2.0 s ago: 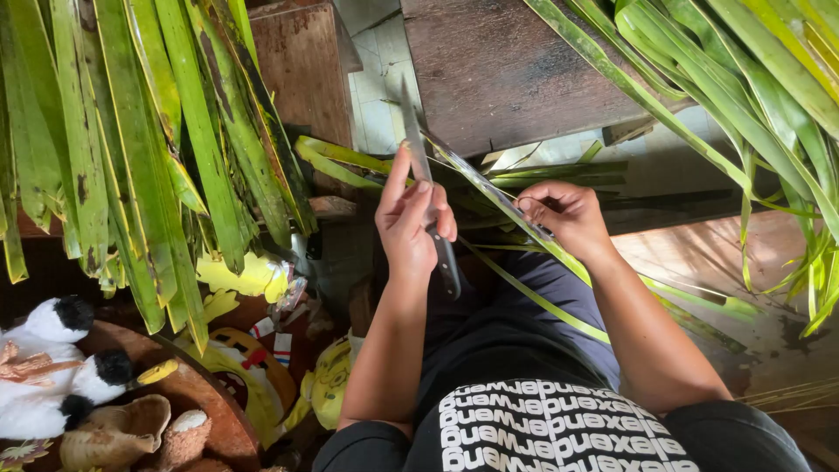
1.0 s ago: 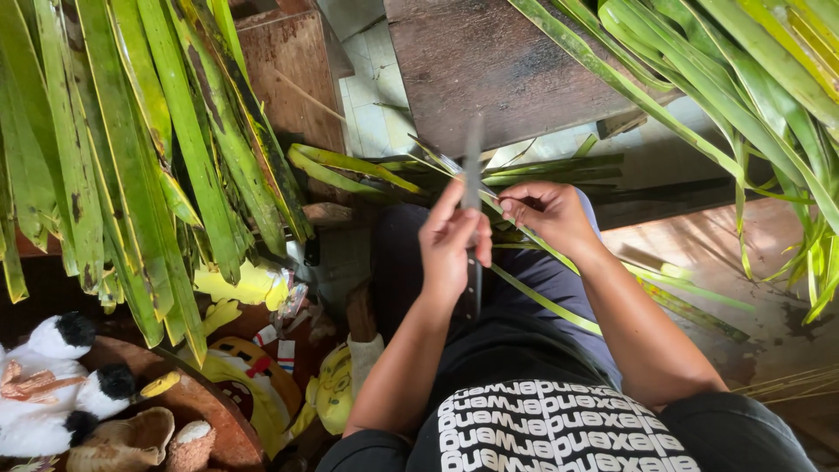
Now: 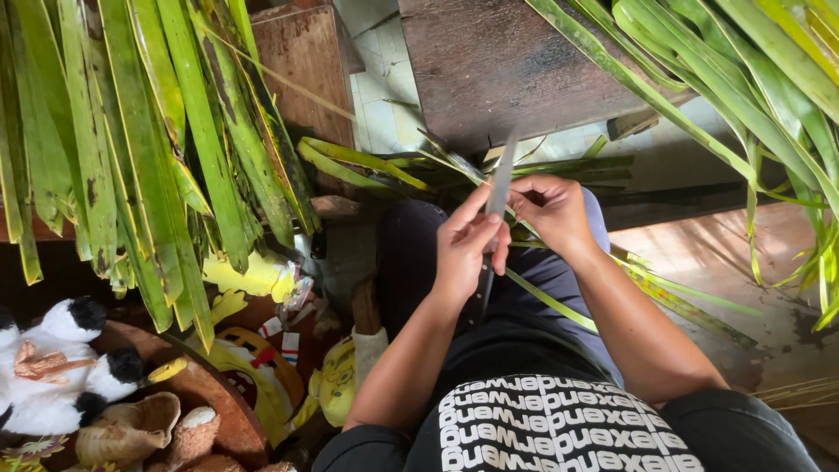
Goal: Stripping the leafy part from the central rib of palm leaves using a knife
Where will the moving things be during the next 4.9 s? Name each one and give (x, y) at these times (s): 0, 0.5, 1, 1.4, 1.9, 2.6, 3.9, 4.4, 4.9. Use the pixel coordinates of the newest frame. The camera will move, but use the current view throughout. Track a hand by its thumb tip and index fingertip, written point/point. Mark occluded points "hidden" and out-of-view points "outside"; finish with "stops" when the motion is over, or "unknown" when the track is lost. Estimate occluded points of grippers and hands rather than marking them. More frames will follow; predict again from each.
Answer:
black-handled knife: (494, 220) (470, 205) (486, 211) (491, 219) (491, 216) (486, 216) (490, 217) (476, 209) (481, 214)
thin palm leaf rib: (419, 152) (408, 156) (413, 154) (413, 153) (408, 154) (399, 162) (409, 155) (411, 157) (427, 145)
left hand: (495, 218)/(485, 179) (471, 207)/(457, 172) (488, 216)/(467, 172) (493, 222)/(478, 178) (491, 221)/(477, 179) (490, 218)/(464, 175) (492, 222)/(477, 179) (476, 213)/(462, 168) (481, 221)/(468, 175)

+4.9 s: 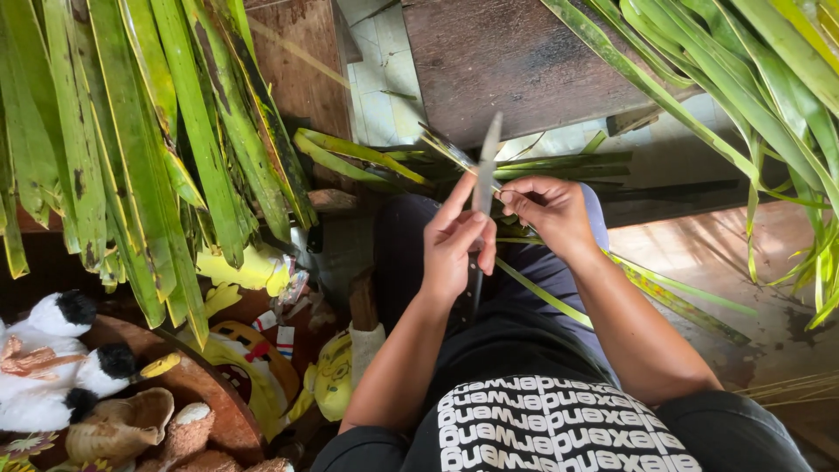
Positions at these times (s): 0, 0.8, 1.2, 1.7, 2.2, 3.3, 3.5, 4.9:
black-handled knife: (481, 211) (492, 218) (487, 213) (496, 220) (483, 212) (485, 215) stops
left hand: (480, 218)/(468, 171) (493, 223)/(485, 175) (488, 221)/(478, 173) (498, 225)/(488, 179) (483, 217)/(474, 175) (487, 223)/(480, 180) stops

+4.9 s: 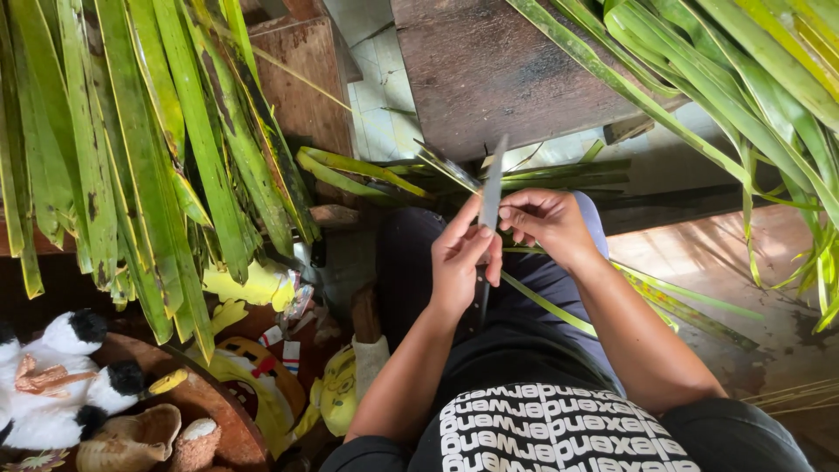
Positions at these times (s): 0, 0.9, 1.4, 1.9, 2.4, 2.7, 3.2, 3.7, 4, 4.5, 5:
black-handled knife: (488, 226) (495, 229) (488, 221) (493, 226) (498, 233) (495, 231) (472, 215) (489, 227) (483, 220) (497, 229) (489, 224)
thin palm leaf rib: (422, 157) (430, 160) (428, 153) (427, 157) (395, 149) (384, 152) (390, 145) (389, 144) (386, 134) (385, 138) (384, 145)
left hand: (487, 232)/(475, 191) (494, 235)/(488, 193) (488, 226)/(476, 183) (496, 229)/(474, 179) (500, 236)/(489, 190) (496, 235)/(486, 194) (473, 216)/(459, 178) (490, 229)/(460, 181) (484, 223)/(469, 179) (499, 231)/(487, 189) (489, 226)/(476, 185)

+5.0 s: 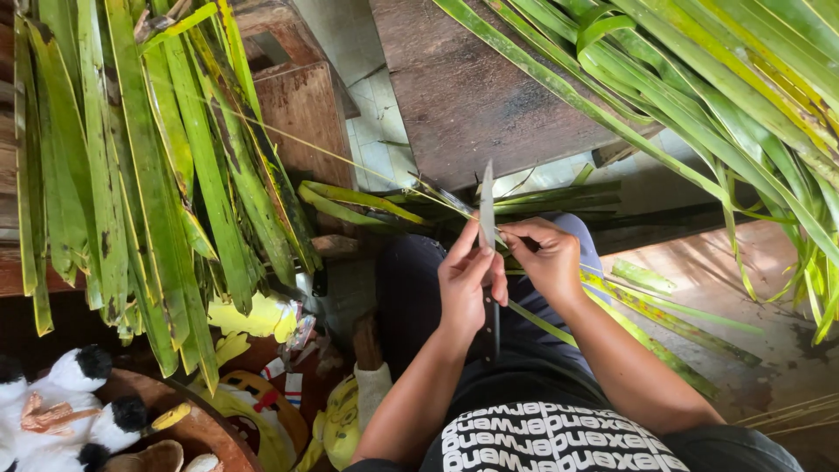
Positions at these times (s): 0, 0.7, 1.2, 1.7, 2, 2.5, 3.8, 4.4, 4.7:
black-handled knife: (488, 249) (483, 247) (487, 250) (496, 249) (473, 240) (473, 254) (479, 242) (485, 249) (489, 249)
thin palm leaf rib: (387, 178) (385, 181) (384, 184) (383, 170) (390, 180) (446, 193) (389, 177) (386, 171) (384, 164)
left hand: (488, 251)/(474, 213) (486, 247)/(472, 213) (488, 250)/(472, 215) (498, 251)/(482, 214) (473, 240)/(456, 207) (470, 250)/(427, 220) (480, 244)/(468, 207) (485, 250)/(473, 213) (490, 252)/(480, 215)

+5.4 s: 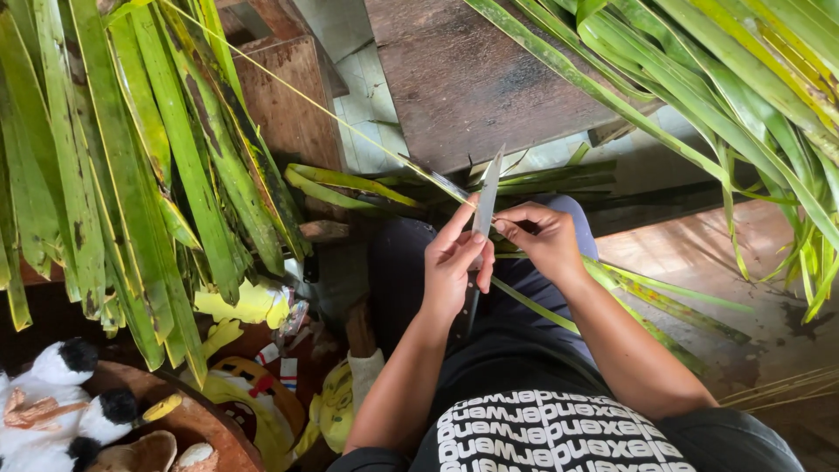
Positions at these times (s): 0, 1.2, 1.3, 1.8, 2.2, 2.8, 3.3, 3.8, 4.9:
black-handled knife: (480, 235) (468, 229) (458, 224) (479, 235) (442, 216) (475, 237) (443, 223) (485, 251) (466, 235)
thin palm leaf rib: (374, 143) (368, 143) (361, 146) (368, 137) (370, 138) (378, 128) (370, 161) (368, 128) (350, 117)
left hand: (482, 238)/(473, 195) (470, 232)/(456, 192) (459, 226)/(445, 186) (480, 236)/(471, 197) (442, 217)/(425, 180) (477, 240)/(455, 196) (440, 223)/(423, 190) (487, 254)/(471, 208) (467, 238)/(451, 196)

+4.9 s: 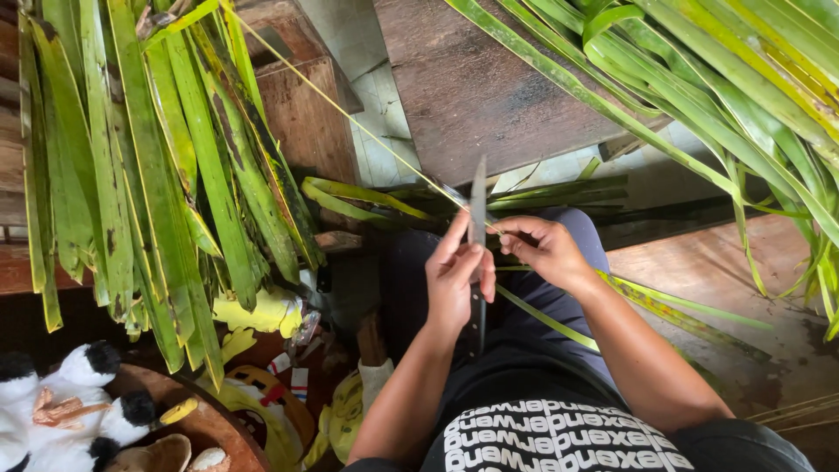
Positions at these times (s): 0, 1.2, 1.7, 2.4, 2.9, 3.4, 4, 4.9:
black-handled knife: (477, 245) (486, 256) (490, 255) (477, 251) (458, 235) (443, 235) (442, 237) (467, 239)
thin palm leaf rib: (367, 132) (370, 166) (370, 147) (369, 154) (395, 133) (359, 150) (358, 155) (367, 152)
left hand: (478, 248)/(462, 207) (489, 259)/(463, 217) (493, 256)/(478, 215) (479, 250)/(448, 210) (459, 238)/(445, 200) (444, 240)/(428, 201) (443, 241)/(427, 205) (469, 236)/(452, 201)
right hand: (504, 240)/(495, 231) (497, 240)/(491, 235) (507, 244)/(496, 234) (506, 235)/(500, 229) (492, 258)/(486, 254) (489, 256)/(481, 264) (494, 261)/(489, 261) (505, 227)/(505, 226)

